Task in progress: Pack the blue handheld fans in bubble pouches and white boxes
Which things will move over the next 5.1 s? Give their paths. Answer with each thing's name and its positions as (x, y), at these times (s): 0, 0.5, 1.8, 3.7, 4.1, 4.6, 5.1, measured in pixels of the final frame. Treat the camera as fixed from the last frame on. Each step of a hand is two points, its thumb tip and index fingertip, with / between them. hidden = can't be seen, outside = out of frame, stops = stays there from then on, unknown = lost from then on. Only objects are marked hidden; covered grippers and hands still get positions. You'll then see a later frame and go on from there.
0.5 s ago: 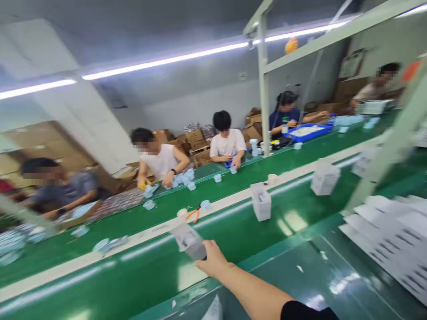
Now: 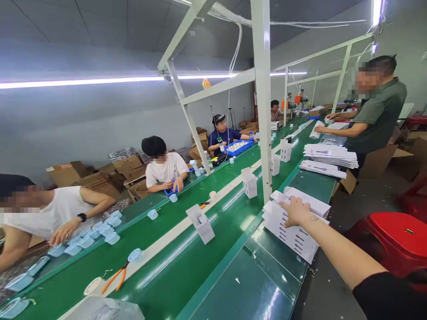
bubble-wrapped blue fan: outside (165, 315) outside hidden hidden hidden hidden
white product box: (294, 222) (219, 261) outside (158, 278) stops
right hand: (287, 220)/(282, 203) (231, 278)/(220, 243) outside unknown

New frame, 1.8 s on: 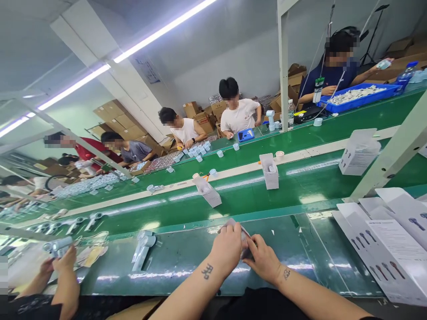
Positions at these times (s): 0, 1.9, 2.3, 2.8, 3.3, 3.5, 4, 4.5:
white product box: (246, 245) (221, 189) stops
bubble pouch: hidden hidden hidden outside (139, 302) (154, 271) (163, 245) (158, 245)
blue handheld fan: hidden (141, 261) (141, 261) (141, 261) (141, 261) (141, 261) (141, 260) (156, 272)
left hand: (242, 241)/(238, 231) outside outside outside (126, 306)/(124, 312) (138, 279)/(139, 279) (142, 265)/(144, 274) (156, 285)/(166, 292)

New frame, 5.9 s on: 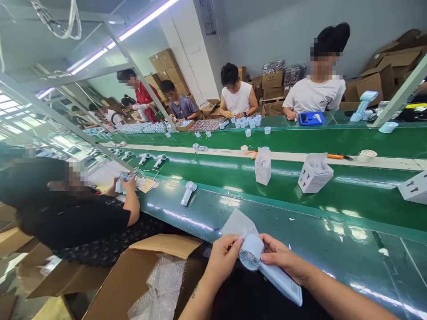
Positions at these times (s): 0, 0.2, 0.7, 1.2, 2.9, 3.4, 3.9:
bubble pouch: (239, 228) (239, 222) (247, 228) (250, 241) (257, 219) stops
blue handheld fan: (268, 268) (266, 269) (267, 261) (281, 274) (258, 220) stops
blue handheld fan: hidden hidden hidden hidden (198, 196) (201, 198) (210, 265)
bubble pouch: hidden hidden hidden hidden hidden (148, 284) (167, 240)
left hand: (243, 240)/(246, 249) (241, 243)/(247, 246) (233, 248)/(238, 251) (249, 282)/(255, 276) unknown
right hand: (262, 259)/(253, 246) (258, 263)/(254, 246) (257, 245)/(261, 245) (263, 251)/(268, 256) unknown

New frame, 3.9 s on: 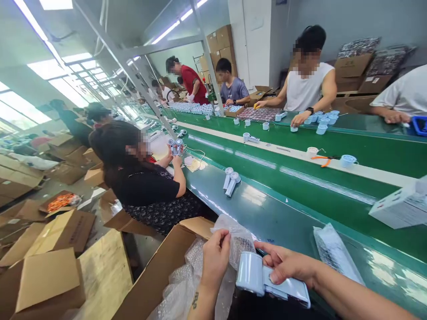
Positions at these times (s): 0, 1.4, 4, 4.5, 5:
blue handheld fan: (270, 281) outside hidden (371, 262) (371, 262)
bubble pouch: (234, 238) (278, 261) hidden (372, 262) (372, 262)
blue handheld fan: (233, 183) (233, 183) (232, 184) (240, 256) (330, 311)
bubble pouch: hidden hidden (206, 263) (219, 256) (264, 250)
left hand: (228, 235)/(231, 235) outside (208, 268)/(202, 273) (222, 260)/(222, 268) (283, 282)/(287, 287)
right hand: (275, 285)/(248, 252) outside (232, 181)/(236, 180) (244, 256)/(237, 241) (330, 309)/(305, 287)

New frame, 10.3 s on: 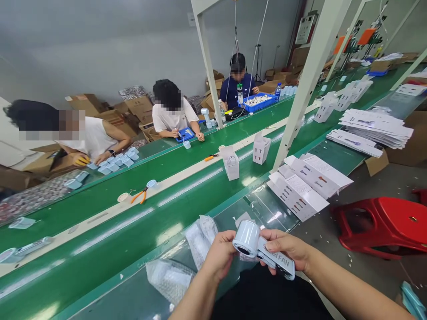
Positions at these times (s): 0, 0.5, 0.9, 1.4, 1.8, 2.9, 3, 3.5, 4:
blue handheld fan: (263, 250) (269, 270) (271, 274) (277, 244) (280, 248) (232, 208) (215, 208) (240, 211) (232, 216)
bubble pouch: (243, 222) (241, 222) (236, 232) (245, 213) (246, 229) (230, 207) (213, 207) (241, 207) (234, 213)
white product box: hidden hidden hidden hidden (309, 188) (285, 163) (259, 183) (246, 217) (250, 219)
left hand: (245, 242)/(238, 245) (238, 251)/(244, 256) (240, 260)/(249, 263) (263, 246)/(268, 251) (271, 239)/(270, 243) (208, 203)/(206, 208) (198, 202)/(196, 205) (235, 221)/(241, 214) (229, 225)/(230, 222)
right hand: (267, 249)/(254, 244) (262, 267)/(253, 243) (260, 259)/(260, 251) (271, 232)/(268, 227) (271, 237)/(274, 238) (293, 183)/(288, 158) (271, 199)/(266, 170) (247, 227)/(240, 206) (243, 203)/(246, 210)

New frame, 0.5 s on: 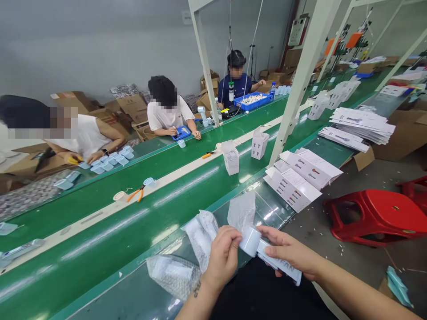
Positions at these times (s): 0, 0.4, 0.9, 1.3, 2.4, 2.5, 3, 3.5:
blue handheld fan: (268, 253) (270, 257) (275, 232) (278, 236) (233, 198) (216, 198) (240, 200) (233, 206)
bubble pouch: (242, 212) (237, 221) (244, 204) (246, 220) (231, 197) (214, 196) (241, 197) (234, 203)
white product box: hidden hidden hidden (303, 178) (281, 156) (257, 175) (245, 209) (249, 211)
left hand: (239, 237)/(245, 242) (241, 247)/(249, 249) (262, 234)/(267, 238) (270, 227)/(268, 231) (209, 193)/(208, 199) (201, 191)/(198, 195) (236, 209)/(241, 204) (230, 214)/(230, 212)
right hand: (262, 251)/(252, 231) (260, 244)/(260, 238) (269, 221)/(266, 217) (269, 227)/(272, 227) (289, 175)/(284, 151) (268, 190)/(263, 163) (246, 219)/(239, 199) (242, 196)/(245, 202)

